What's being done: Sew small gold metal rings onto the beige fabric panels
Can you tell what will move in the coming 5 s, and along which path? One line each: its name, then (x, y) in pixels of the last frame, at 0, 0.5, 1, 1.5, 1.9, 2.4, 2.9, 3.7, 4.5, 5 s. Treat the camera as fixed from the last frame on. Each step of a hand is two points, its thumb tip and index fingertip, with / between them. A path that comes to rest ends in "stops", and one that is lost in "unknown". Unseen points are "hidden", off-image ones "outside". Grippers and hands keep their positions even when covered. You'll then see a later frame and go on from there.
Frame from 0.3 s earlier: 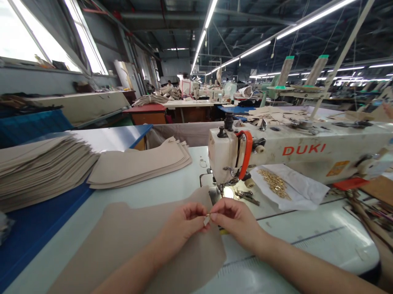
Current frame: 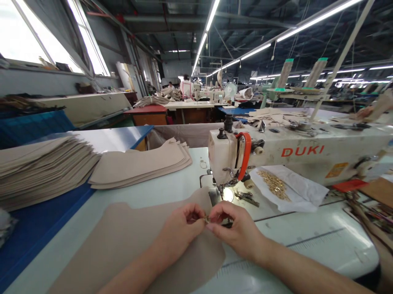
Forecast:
beige fabric panel: (138, 243) (138, 243) (138, 243) (138, 243) (144, 242) (147, 260) (146, 261) (151, 256) (153, 255) (153, 252)
small gold metal ring: (206, 219) (211, 215) (211, 213) (209, 216) (213, 216) (208, 215) (213, 212) hidden hidden hidden
small beige fabric tab: (206, 221) (209, 217) (208, 215) (210, 216) (218, 215) (213, 214) (216, 211) (218, 215) (216, 215) hidden
left hand: (205, 223)/(203, 223) (211, 218)/(204, 218) (207, 217)/(203, 215) (208, 218)/(204, 216) (200, 215)/(203, 196) (206, 228)/(210, 214) (213, 217)/(216, 224) (212, 215)/(215, 221) (214, 216)/(216, 222) (216, 215)/(218, 221)
right hand: (210, 227)/(212, 223) (215, 217)/(217, 221) (214, 219)/(214, 213) (217, 218)/(215, 224) (221, 217)/(222, 219) (213, 218)/(218, 220) (218, 216)/(221, 221) (220, 235)/(222, 231) (219, 234)/(220, 233) (220, 239)/(222, 241)

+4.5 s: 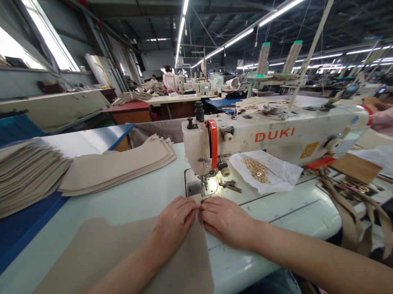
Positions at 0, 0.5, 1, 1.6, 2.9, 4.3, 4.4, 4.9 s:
beige fabric panel: (134, 255) (134, 252) (135, 249) (135, 249) (135, 248) (153, 217) (153, 216) (153, 223)
left hand: (195, 208)/(198, 213) (197, 207)/(200, 213) (197, 207)/(200, 212) (199, 207)/(201, 213) (198, 205)/(202, 209) (205, 185)/(207, 189) (205, 185)/(207, 189) (202, 188)/(206, 189)
right hand: (201, 225)/(202, 224) (202, 229)/(205, 231) (202, 229)/(206, 232) (202, 229)/(205, 231) (205, 223)/(206, 221) (210, 201)/(209, 200) (210, 201)/(209, 201) (210, 205)/(210, 204)

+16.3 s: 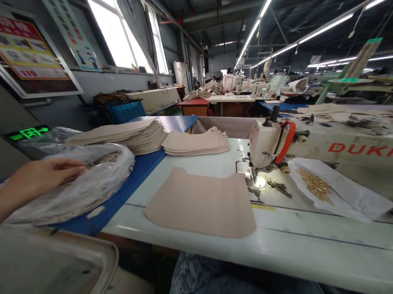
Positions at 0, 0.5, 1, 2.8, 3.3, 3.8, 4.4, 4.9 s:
beige fabric panel: (201, 203) (201, 203) (201, 203) (216, 177) (209, 178) (205, 183) (197, 191) (197, 191)
small beige fabric tab: hidden hidden (156, 166) (247, 180) (243, 179) (243, 180) (246, 184) (242, 182)
small gold metal ring: hidden hidden hidden hidden hidden hidden (261, 183) (246, 181)

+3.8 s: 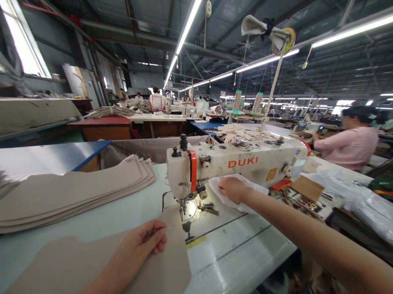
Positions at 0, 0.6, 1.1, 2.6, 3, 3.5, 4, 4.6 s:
beige fabric panel: (104, 263) (86, 290) stops
small beige fabric tab: (167, 227) (171, 232) (166, 231) (161, 238) (163, 242) (163, 239) (167, 236) (166, 238)
small gold metal ring: hidden (186, 224) (169, 229) (166, 234) (165, 236) (165, 237) (170, 233) (164, 239)
left hand: (168, 229)/(167, 235) (167, 240)/(171, 240) (164, 235)/(165, 241) (168, 234)/(166, 235) (167, 239)/(163, 240) (160, 245)/(158, 245) (167, 240)/(162, 238) (162, 241)/(163, 239)
right hand: (216, 190)/(217, 187) (188, 225)/(192, 223) (169, 230)/(175, 232) (164, 235)/(172, 236) (165, 237)/(172, 235) (168, 241)/(170, 243) (172, 236)/(175, 238) (174, 237)/(170, 241)

